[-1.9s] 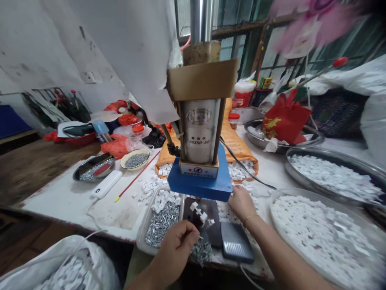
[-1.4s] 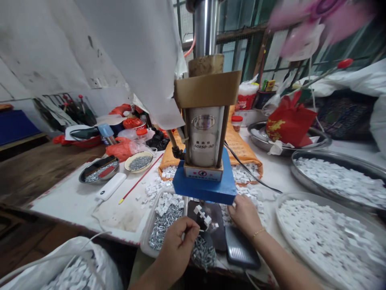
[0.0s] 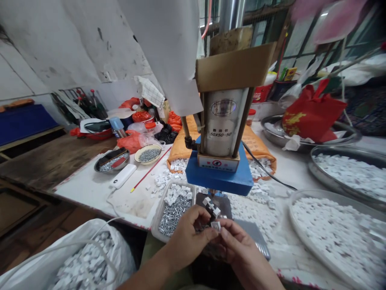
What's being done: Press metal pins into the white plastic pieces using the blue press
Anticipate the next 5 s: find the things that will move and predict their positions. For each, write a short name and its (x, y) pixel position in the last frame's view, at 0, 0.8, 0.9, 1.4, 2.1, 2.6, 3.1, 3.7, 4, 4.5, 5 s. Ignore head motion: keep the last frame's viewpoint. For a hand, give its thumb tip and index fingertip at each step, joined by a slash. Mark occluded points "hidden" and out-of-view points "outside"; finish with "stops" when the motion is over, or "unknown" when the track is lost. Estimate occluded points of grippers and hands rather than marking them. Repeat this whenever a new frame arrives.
small white plastic piece: (216, 227) (214, 232) (209, 215) (207, 198) (212, 202) (212, 202) (213, 202) (213, 204) (213, 205) hidden hidden
left hand: (214, 231)/(212, 224) (209, 231)/(219, 230) (205, 217)/(211, 215) (203, 198)/(207, 198) (209, 201)/(213, 202) (209, 202)/(213, 203) (209, 202)/(213, 203) (208, 206)/(212, 210) (210, 207)/(213, 208) (197, 194)/(201, 197) (183, 223)/(187, 222)
right hand: (222, 227)/(216, 224) (217, 228)/(214, 229) (220, 223)/(219, 222) (212, 209)/(211, 206) (211, 205)/(209, 204) (211, 205)/(210, 204) (212, 206)/(210, 204) (241, 251)/(242, 244) (230, 232)/(231, 227) (212, 200)/(210, 204) (208, 203)/(210, 210)

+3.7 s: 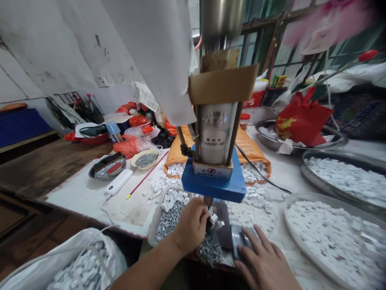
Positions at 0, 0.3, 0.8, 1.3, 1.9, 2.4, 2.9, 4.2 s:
left hand: (205, 212)/(208, 216) (206, 213)/(209, 215) (193, 200)/(198, 203) (180, 231)/(184, 230) (178, 223)/(183, 226) (205, 241)/(210, 244) (209, 242)/(212, 242) (204, 236)/(204, 232)
right hand: (239, 258)/(239, 250) (227, 239)/(228, 233) (208, 206)/(207, 210) (205, 209)/(207, 216) (207, 232)/(203, 234) (212, 234)/(212, 229) (211, 237)/(211, 231) (208, 236)/(203, 230)

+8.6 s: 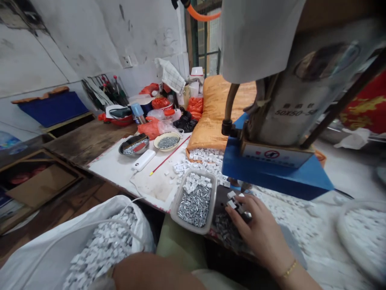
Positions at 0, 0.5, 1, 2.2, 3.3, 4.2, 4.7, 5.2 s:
small white plastic piece: hidden hidden hidden hidden hidden (234, 223) (233, 209) (233, 198)
right hand: (229, 208)/(233, 201) (246, 228)/(244, 231) (228, 221)/(225, 223) (253, 232)/(252, 225) (246, 231)/(242, 227) (235, 226)/(229, 222) (241, 226)/(237, 227) (240, 210)/(240, 194)

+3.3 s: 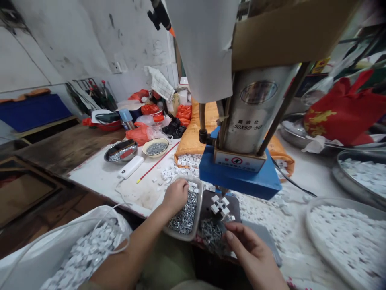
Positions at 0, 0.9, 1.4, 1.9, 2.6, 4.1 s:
small white plastic piece: hidden (215, 224) (215, 211) (215, 201) (225, 203) (223, 211)
left hand: (187, 186)/(189, 190) (214, 229)/(213, 226) (219, 236)/(233, 236) (213, 203)/(221, 204) (218, 206)/(227, 207) (217, 210)/(219, 215)
right hand: (226, 232)/(224, 228) (215, 228)/(212, 225) (221, 227)/(218, 228) (222, 212)/(222, 197) (236, 235)/(236, 217) (222, 219)/(223, 219)

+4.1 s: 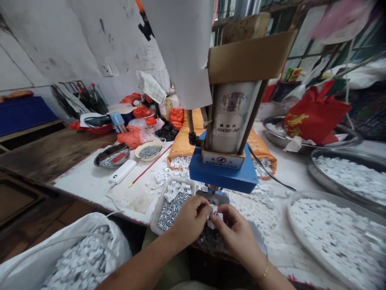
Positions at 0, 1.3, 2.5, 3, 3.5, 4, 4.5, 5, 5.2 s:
small metal pin: hidden hidden (216, 218) (214, 222) (212, 223) (213, 223) (211, 227) (212, 222) (213, 221)
left hand: (208, 209)/(210, 213) (182, 211)/(182, 214) (184, 211)/(189, 212) (208, 230)/(217, 227) (208, 222)/(210, 231) (206, 227)/(212, 231) (208, 226)/(210, 233) (206, 221)/(209, 221) (210, 221)/(212, 220)
right hand: (213, 218)/(214, 217) (206, 207)/(208, 203) (217, 223)/(217, 221) (217, 223)/(219, 219) (213, 226)/(215, 220) (214, 225)/(214, 219) (213, 227)/(215, 223) stops

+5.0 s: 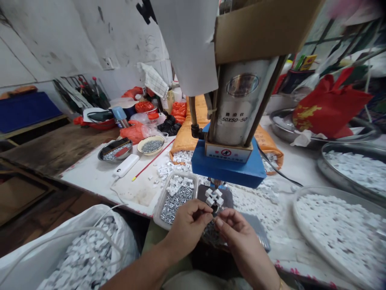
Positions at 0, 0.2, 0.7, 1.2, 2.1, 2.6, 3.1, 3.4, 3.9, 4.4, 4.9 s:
left hand: (209, 214)/(212, 214) (212, 214)/(215, 213) (214, 220)/(221, 223) (207, 217)/(209, 223) (204, 215)/(205, 219) (206, 212)/(209, 217) (206, 213)/(209, 219) (211, 213)/(213, 220) (208, 213)/(210, 220) (203, 213)/(206, 218) (207, 215)/(208, 220)
right hand: (216, 218)/(221, 217) (217, 218)/(220, 217) (219, 217)/(222, 215) (245, 195)/(243, 194) (240, 200)/(236, 201) (240, 202)/(237, 202) (254, 204)/(250, 203) (247, 195)/(243, 194) (238, 191)/(234, 190) (247, 194)/(244, 192) (253, 212)/(251, 213)

